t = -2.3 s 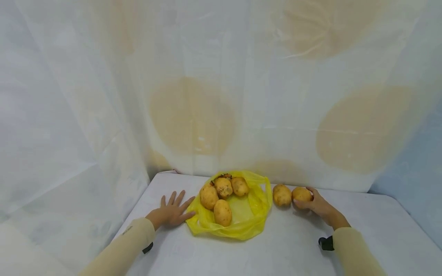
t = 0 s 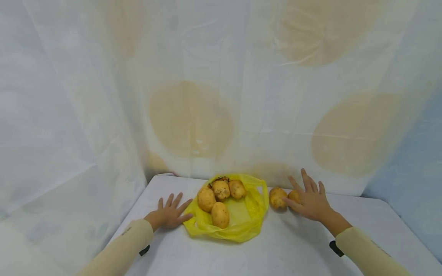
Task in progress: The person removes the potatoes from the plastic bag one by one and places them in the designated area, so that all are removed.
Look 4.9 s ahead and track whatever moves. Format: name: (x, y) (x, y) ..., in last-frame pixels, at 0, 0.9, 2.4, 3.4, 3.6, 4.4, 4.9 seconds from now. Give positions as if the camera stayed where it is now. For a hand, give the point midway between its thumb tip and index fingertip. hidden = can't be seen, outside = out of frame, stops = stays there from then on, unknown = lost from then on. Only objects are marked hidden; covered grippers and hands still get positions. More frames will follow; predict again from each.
large oval yellow potato: (220, 215) (220, 215) (220, 215) (220, 215) (220, 215) (221, 218) (229, 213)
right hand: (287, 188) (253, 194) (226, 210) (216, 215) (215, 216) (216, 219) (225, 213)

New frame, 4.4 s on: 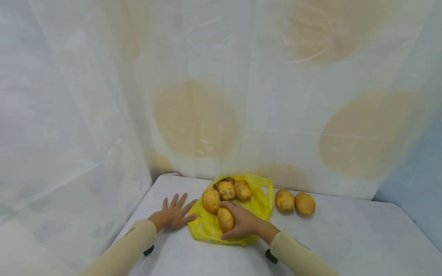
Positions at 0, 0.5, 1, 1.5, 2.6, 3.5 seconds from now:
large oval yellow potato: (226, 219) (233, 214) (238, 217) (237, 219) (235, 212) (239, 210)
right hand: (220, 220) (230, 214) (233, 217) (233, 219) (231, 211) (235, 210)

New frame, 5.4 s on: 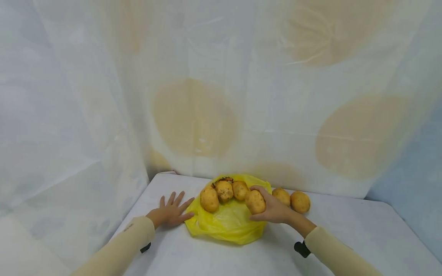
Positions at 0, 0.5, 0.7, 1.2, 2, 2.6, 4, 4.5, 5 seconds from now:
large oval yellow potato: (256, 202) (266, 195) (269, 190) (282, 183) (309, 181) (324, 191) (323, 203) stops
right hand: (251, 202) (261, 195) (264, 191) (278, 182) (305, 179) (321, 189) (324, 203) stops

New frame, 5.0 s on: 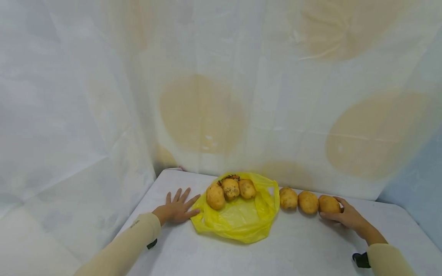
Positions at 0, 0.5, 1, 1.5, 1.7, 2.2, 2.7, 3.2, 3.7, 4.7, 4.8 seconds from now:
right hand: (330, 205) (348, 196) (358, 195) (345, 190) (337, 187) (317, 187) (305, 189) (282, 192) (271, 193) (248, 193) (246, 193)

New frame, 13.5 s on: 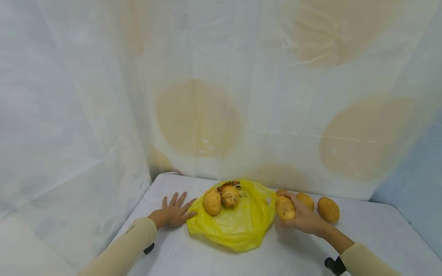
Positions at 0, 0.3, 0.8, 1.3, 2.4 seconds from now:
small oblong yellow potato: (285, 209) (287, 214) (290, 224) stops
right hand: (281, 208) (282, 214) (286, 223) stops

